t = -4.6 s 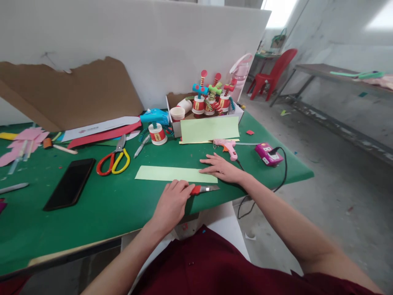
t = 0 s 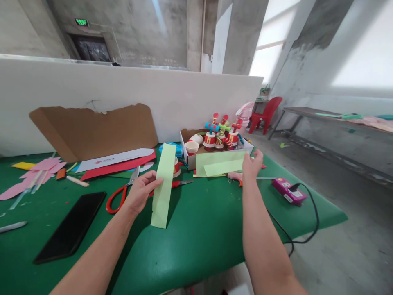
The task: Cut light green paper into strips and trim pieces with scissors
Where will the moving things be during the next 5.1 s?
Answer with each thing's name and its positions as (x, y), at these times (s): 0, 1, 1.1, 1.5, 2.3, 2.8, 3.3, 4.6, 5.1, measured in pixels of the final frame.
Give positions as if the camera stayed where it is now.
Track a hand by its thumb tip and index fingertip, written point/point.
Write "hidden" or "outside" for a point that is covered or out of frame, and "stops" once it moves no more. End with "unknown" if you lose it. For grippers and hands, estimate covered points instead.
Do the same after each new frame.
light green paper strip: (163, 185) (166, 188) (167, 187) (164, 192) (178, 233) stops
left hand: (167, 179)/(163, 179) (170, 182)/(165, 182) (170, 181)/(167, 182) (166, 186)/(163, 189) (166, 242)/(170, 242) (151, 243)/(154, 249) (151, 237)/(146, 247) (150, 235)/(145, 244) (149, 235)/(147, 242)

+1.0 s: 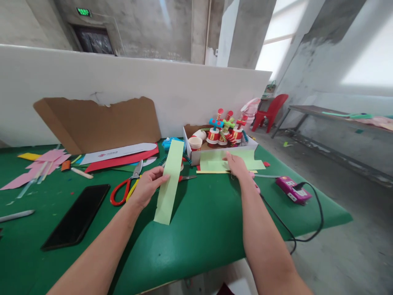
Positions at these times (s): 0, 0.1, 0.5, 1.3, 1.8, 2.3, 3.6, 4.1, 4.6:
light green paper strip: (170, 182) (170, 181) (169, 186) (180, 227) (179, 226) (180, 225) (180, 225) (180, 225) (186, 223)
left hand: (173, 176)/(169, 177) (174, 176)/(170, 176) (170, 180)/(167, 183) (169, 235)/(172, 235) (155, 236)/(157, 242) (154, 230)/(149, 239) (153, 227)/(148, 236) (152, 227)/(150, 235) (161, 237)/(182, 226)
right hand: (227, 151)/(222, 160) (238, 144)/(228, 155) (243, 149)/(231, 147) (192, 222)/(187, 224) (199, 222)/(199, 228) (202, 216)/(204, 220) stops

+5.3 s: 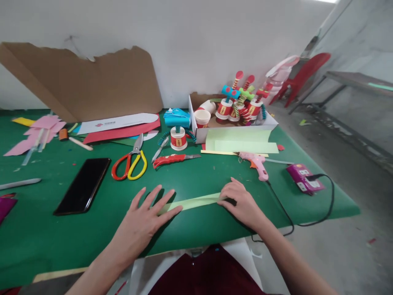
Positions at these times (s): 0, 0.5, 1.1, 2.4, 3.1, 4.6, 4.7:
light green paper strip: (192, 202) (194, 203) (194, 202) (179, 205) (184, 205) stops
left hand: (162, 215)/(182, 206) (157, 214)/(181, 207) (157, 214)/(180, 207) (159, 218)/(180, 207) (159, 219)/(180, 207) (132, 213)/(128, 222) (132, 212)/(129, 221)
right hand: (218, 199)/(220, 203) (221, 193)/(228, 200) (223, 192)/(229, 201) (180, 255)/(181, 207) (212, 234)/(206, 201) (165, 256)/(166, 210) (165, 256)/(166, 210)

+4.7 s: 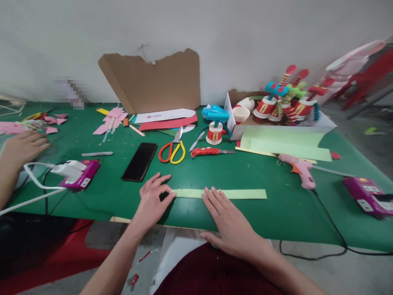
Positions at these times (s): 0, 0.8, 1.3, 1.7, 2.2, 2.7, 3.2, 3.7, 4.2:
left hand: (174, 190)/(171, 198) (175, 190)/(171, 198) (173, 189)/(169, 198) (174, 189)/(169, 198) (205, 219)/(206, 197) (204, 221)/(196, 197) (192, 215)/(185, 190) (213, 231)/(202, 193) (185, 227)/(180, 194)
right hand: (199, 234)/(201, 196) (199, 233)/(200, 197) (200, 232)/(200, 195) (200, 232)/(200, 195) (206, 228)/(201, 196) (205, 229)/(201, 196) (203, 230)/(201, 196) (206, 230)/(201, 196) (241, 225)/(239, 194)

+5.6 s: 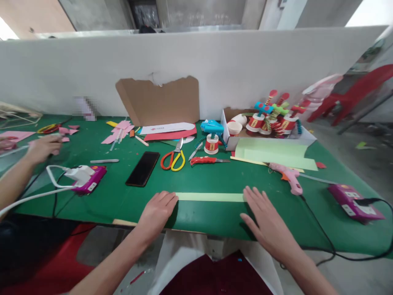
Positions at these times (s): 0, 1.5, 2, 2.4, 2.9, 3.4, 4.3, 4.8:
red utility knife: (208, 161) (209, 161) (195, 163) (172, 178) (173, 186) (175, 187) (175, 189) (174, 191)
light green paper strip: (210, 197) (231, 187) (231, 188) (230, 187) (230, 188) (229, 187) (229, 184) (228, 184)
left hand: (171, 201)/(178, 199) (192, 160)/(196, 158) (184, 166)/(190, 159) (158, 182)/(165, 174) (161, 188)/(170, 180) (161, 188)/(175, 183) (158, 194)/(174, 186) (158, 194)/(174, 187)
right hand: (240, 214)/(240, 191) (208, 191)/(209, 194) (212, 186)/(210, 182) (212, 185)/(209, 177) (209, 190)/(202, 184) (205, 193)/(200, 186) (202, 199)/(196, 186) (202, 198)/(197, 186)

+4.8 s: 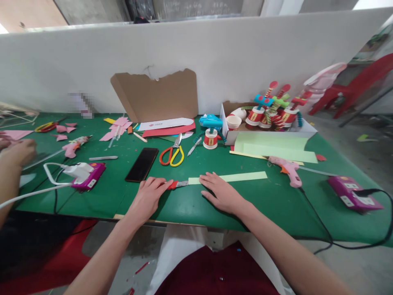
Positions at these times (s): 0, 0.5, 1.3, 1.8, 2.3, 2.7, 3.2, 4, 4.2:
red utility knife: (174, 185) (176, 185) (173, 183) (174, 182) (173, 183) (175, 183) (175, 184) (181, 186) (184, 185)
light green paper strip: (228, 178) (229, 178) (227, 190) stops
left hand: (158, 189)/(174, 181) (160, 190)/(175, 182) (158, 186)/(172, 179) (158, 185)/(173, 179) (160, 185)/(174, 179) (160, 186)/(174, 180) (162, 187)/(177, 180) (167, 188)/(182, 182) (169, 188)/(183, 183)
right hand: (201, 192)/(197, 181) (202, 192)/(196, 181) (210, 184)/(198, 181) (212, 186)/(197, 183) stops

